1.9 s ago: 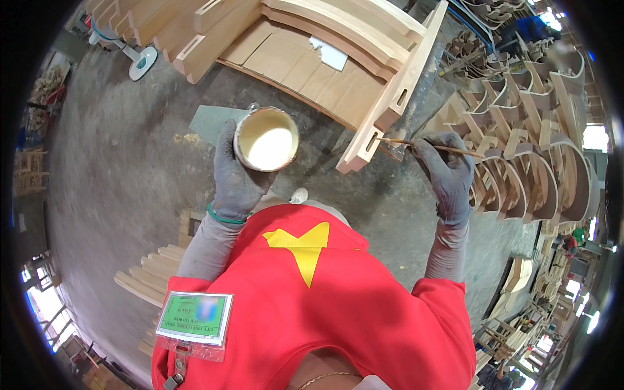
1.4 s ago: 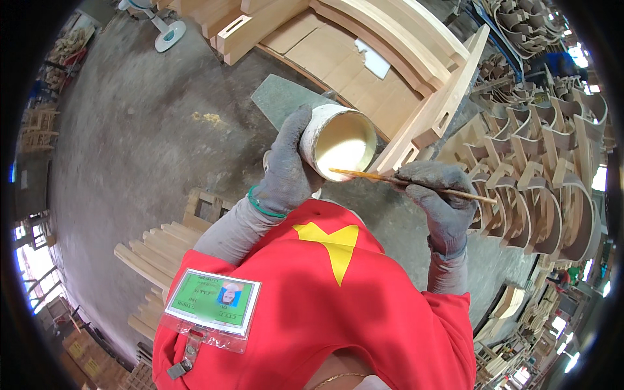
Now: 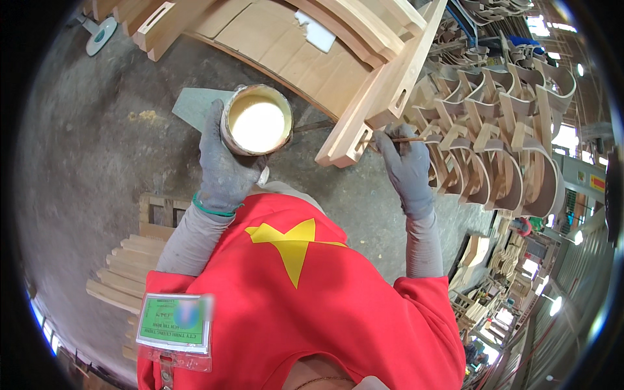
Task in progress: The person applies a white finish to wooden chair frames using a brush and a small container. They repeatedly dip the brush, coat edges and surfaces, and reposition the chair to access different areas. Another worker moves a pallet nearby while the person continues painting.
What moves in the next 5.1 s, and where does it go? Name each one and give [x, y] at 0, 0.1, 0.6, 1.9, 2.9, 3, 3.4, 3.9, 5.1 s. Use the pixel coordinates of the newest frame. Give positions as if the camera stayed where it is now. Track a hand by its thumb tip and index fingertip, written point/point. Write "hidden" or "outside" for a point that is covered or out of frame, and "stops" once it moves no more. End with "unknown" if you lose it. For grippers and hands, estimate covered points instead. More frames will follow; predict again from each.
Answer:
small round container of white finish: [256, 121] [258, 118] [268, 121] [280, 68] [243, 10] [243, 10] [243, 10] [243, 10] hidden
thin wooden-handled brush: [393, 140] [392, 139] [389, 169] [425, 118] [283, 25] [285, 25] [297, 26] hidden hidden
left hand: [220, 111]/[248, 93] [218, 111]/[247, 94] [224, 107]/[255, 91] [264, 49]/[283, 52] [141, 86]/[143, 86] [110, 136]/[103, 137] [109, 279]/[101, 303] [122, 273]/[119, 295] [56, 193]/[58, 200]
right hand: [381, 134]/[388, 137] [378, 137]/[384, 138] [382, 169]/[381, 161] [436, 142]/[429, 136] [281, 31]/[293, 26] [278, 31]/[291, 19] [301, 45]/[302, 43] [200, 85]/[200, 82] [80, 73]/[83, 72]

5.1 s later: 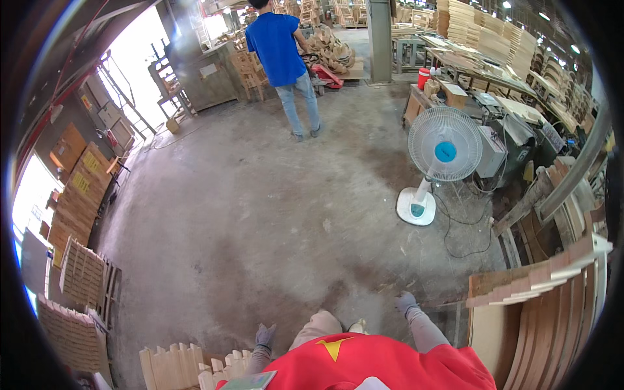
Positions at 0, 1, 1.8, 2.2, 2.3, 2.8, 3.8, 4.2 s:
left hand: [273, 326]/[266, 321] [309, 173]/[309, 174] [309, 156]/[304, 161] [297, 174]/[293, 180] [297, 173]/[293, 178] [292, 171]/[289, 174] [288, 180]/[285, 186] [309, 193]/[308, 202]
right hand: [394, 300]/[395, 298] [383, 214]/[384, 216] [371, 153]/[373, 157] [375, 164]/[378, 167] [380, 167]/[382, 170] [358, 158]/[359, 162] [352, 151]/[354, 151] [329, 132]/[329, 134]

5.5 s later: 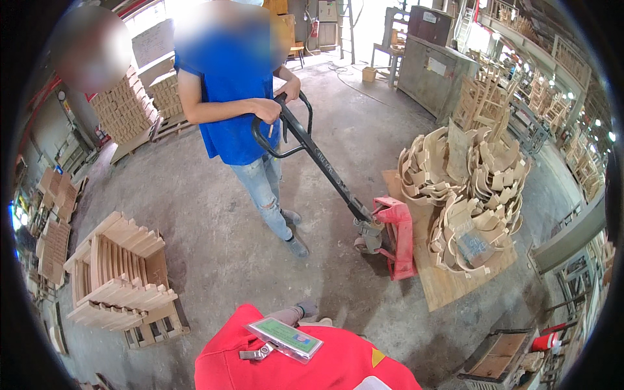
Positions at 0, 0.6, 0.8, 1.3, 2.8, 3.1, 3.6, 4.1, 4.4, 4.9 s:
right hand: [391, 342]/[388, 344] [401, 364]/[398, 365] [400, 363]/[398, 365] [397, 364]/[397, 365] [400, 363]/[396, 364] [397, 360]/[395, 361] [397, 359]/[396, 361] [396, 363]/[395, 364] [396, 361]/[394, 362] [393, 366]/[395, 364]

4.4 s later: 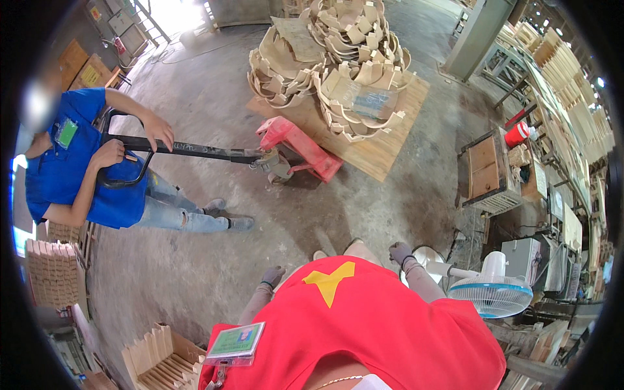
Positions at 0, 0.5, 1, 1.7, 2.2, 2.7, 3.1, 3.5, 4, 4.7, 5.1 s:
left hand: [288, 266]/[284, 263] [289, 269]/[286, 267] [288, 270]/[284, 270] [311, 259]/[304, 259] [353, 238]/[349, 238] [398, 208]/[390, 209] [435, 187]/[431, 188] [460, 163]/[453, 166] [480, 136]/[472, 141] [488, 115]/[482, 119] [491, 100]/[486, 104]
right hand: [389, 248]/[388, 249] [391, 253]/[391, 248] [359, 228]/[359, 230] [376, 214]/[376, 219] [440, 207]/[440, 211] [475, 191]/[475, 195] [495, 165]/[493, 166] [502, 140]/[502, 141] [508, 126]/[508, 127] [488, 94]/[486, 94] [477, 83]/[476, 84]

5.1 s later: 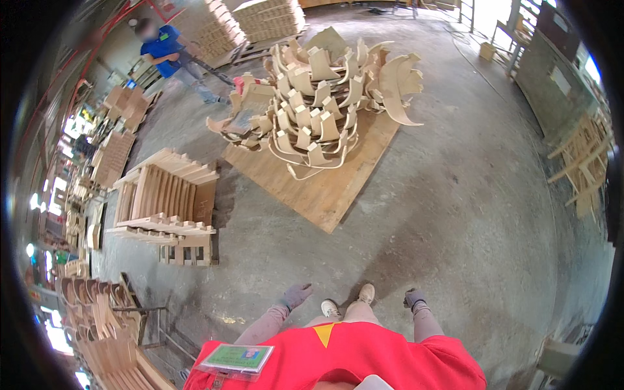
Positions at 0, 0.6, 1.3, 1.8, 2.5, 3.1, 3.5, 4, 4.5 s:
left hand: [313, 288]/[311, 282] [313, 364]/[308, 362] [353, 375]/[350, 374] [340, 335]/[334, 332] [329, 350]/[323, 351] [296, 341]/[289, 349] [290, 343]/[291, 350] stops
right hand: [404, 293]/[403, 293] [407, 287]/[407, 287] [409, 291]/[409, 290] [389, 259]/[389, 259] [383, 262]/[381, 264] [315, 265]/[310, 248] [291, 260]/[287, 247] [296, 263]/[291, 251] [296, 266]/[294, 252]

